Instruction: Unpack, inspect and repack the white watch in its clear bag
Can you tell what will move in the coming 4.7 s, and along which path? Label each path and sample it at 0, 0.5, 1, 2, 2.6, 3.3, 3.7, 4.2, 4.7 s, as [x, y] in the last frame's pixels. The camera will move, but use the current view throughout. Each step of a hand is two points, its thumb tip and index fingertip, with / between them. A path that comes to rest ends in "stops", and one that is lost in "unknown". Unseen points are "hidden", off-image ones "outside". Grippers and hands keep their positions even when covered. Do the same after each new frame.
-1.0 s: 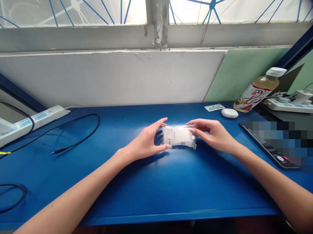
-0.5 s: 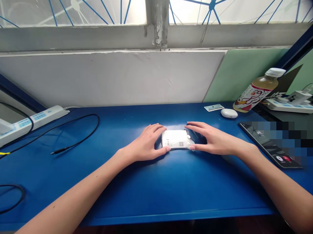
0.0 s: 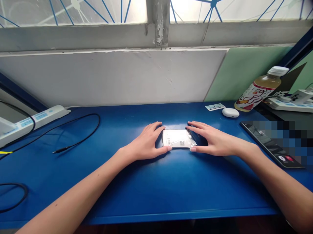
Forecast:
white wristwatch: hidden hidden hidden hidden [192, 135] [197, 135] [197, 125] [208, 108] [187, 124]
left hand: [172, 149]/[166, 128] [175, 149]/[171, 128] [173, 149]/[170, 132] [173, 148]/[171, 131] [173, 146]/[169, 130] [173, 148]/[170, 130] [172, 146]/[169, 131] [171, 145]/[169, 125] [180, 138]/[184, 128]
right hand: [192, 151]/[187, 127] [185, 138]/[177, 130] [192, 135]/[178, 131] [188, 144]/[183, 137] [198, 139]/[193, 133] [192, 141]/[187, 134] [199, 128]/[194, 126] [209, 111]/[203, 108] [190, 128]/[183, 119]

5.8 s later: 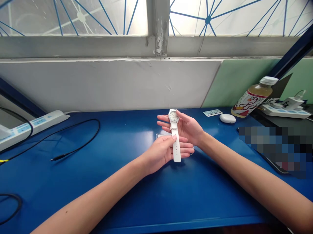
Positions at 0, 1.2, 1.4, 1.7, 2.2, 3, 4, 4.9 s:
white wristwatch: [174, 117] [175, 116] [177, 113] [178, 113] [177, 117] [198, 105] [178, 129] [179, 133]
left hand: [180, 135]/[189, 141] [177, 136]/[185, 140] [176, 133]/[184, 137] [181, 137]/[187, 138] [183, 143]/[190, 143] [159, 123]/[181, 133] [187, 143]/[191, 148] [171, 140]/[175, 133]
right hand: [175, 111]/[160, 117] [180, 111]/[163, 114] [179, 108]/[167, 112] [177, 107]/[174, 113] [174, 115]/[163, 116] [204, 95]/[200, 101] [191, 106]/[168, 122] [182, 130]/[177, 127]

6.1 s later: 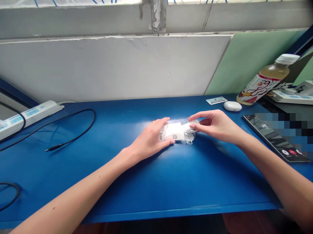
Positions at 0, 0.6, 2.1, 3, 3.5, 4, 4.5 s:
left hand: [173, 142]/[171, 120] [174, 145]/[168, 128] [175, 144]/[168, 123] [175, 143]/[170, 123] [175, 142]/[169, 124] [175, 142]/[173, 124] [176, 143]/[174, 125]
right hand: [190, 126]/[188, 123] [187, 133]/[185, 131] [192, 124]/[188, 121] [188, 128]/[185, 123] [186, 136]/[181, 134] [186, 135]/[180, 135] [188, 135]/[178, 134]

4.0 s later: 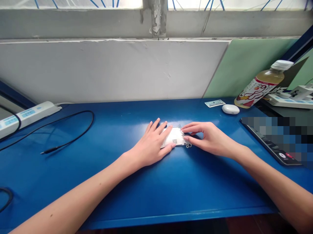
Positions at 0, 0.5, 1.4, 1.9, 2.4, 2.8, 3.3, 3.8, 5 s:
clear plastic bag with white card and tag: [174, 136] [174, 137] [174, 137] [174, 138] [175, 136] [179, 137] [183, 132] [184, 142] [182, 144]
white wristwatch: hidden hidden hidden hidden hidden hidden [188, 124] [184, 134] [181, 135]
left hand: [174, 145]/[172, 127] [175, 146]/[173, 128] [175, 146]/[173, 129] [174, 145]/[174, 130] [176, 148]/[173, 128] [175, 143]/[177, 131] [172, 137]/[180, 134] [172, 136]/[171, 136] [169, 143]/[167, 139]
right hand: [186, 138]/[180, 138] [187, 138]/[177, 137] [185, 141]/[180, 138] [184, 142]/[180, 147] [188, 134]/[183, 136] [189, 133]/[181, 131] [194, 124]/[190, 123] [188, 130]/[185, 131] [190, 153]/[180, 127]

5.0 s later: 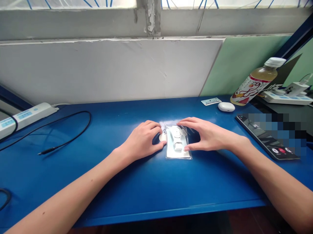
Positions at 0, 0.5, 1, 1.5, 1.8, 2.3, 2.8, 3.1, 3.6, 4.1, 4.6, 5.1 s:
left hand: [165, 142]/[163, 137] [156, 130]/[157, 130] [166, 139]/[167, 125] [171, 160]/[173, 127] [171, 161]/[173, 126] [172, 162]/[173, 130] [173, 164]/[169, 126] [173, 163]/[167, 125] [173, 165]/[169, 127] [174, 164]/[168, 126] [174, 163]/[168, 126] [171, 158]/[168, 124]
right hand: [185, 151]/[176, 125] [185, 151]/[175, 125] [188, 149]/[179, 123] [187, 161]/[177, 122] [187, 161]/[176, 125] [187, 161]/[175, 126] [188, 160]/[178, 123] [185, 161]/[178, 125] [187, 161]/[177, 123] [187, 161]/[178, 122] [187, 160]/[177, 123] [186, 147]/[176, 123]

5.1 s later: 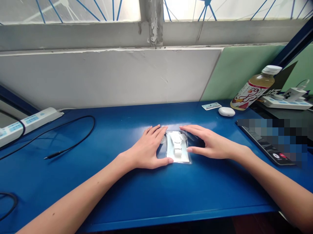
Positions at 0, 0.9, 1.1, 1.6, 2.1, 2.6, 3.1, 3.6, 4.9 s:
clear plastic bag with white card and tag: [177, 147] [174, 142] [174, 143] [174, 144] [175, 144] [176, 136] [176, 143] stops
white wristwatch: [177, 138] [180, 141] [181, 141] [181, 142] [182, 141] [183, 134] hidden hidden hidden
left hand: [174, 162]/[170, 129] [172, 155]/[166, 133] [173, 156]/[166, 135] [174, 159]/[165, 137] [173, 157]/[167, 136] [169, 140]/[170, 134] [170, 133]/[171, 130] [172, 156]/[171, 134] [172, 160]/[170, 137]
right hand: [189, 152]/[179, 128] [190, 152]/[181, 132] [190, 152]/[181, 132] [191, 156]/[180, 132] [191, 155]/[181, 131] [191, 137]/[182, 134] [188, 137]/[185, 133] [193, 150]/[184, 129] [190, 160]/[181, 132]

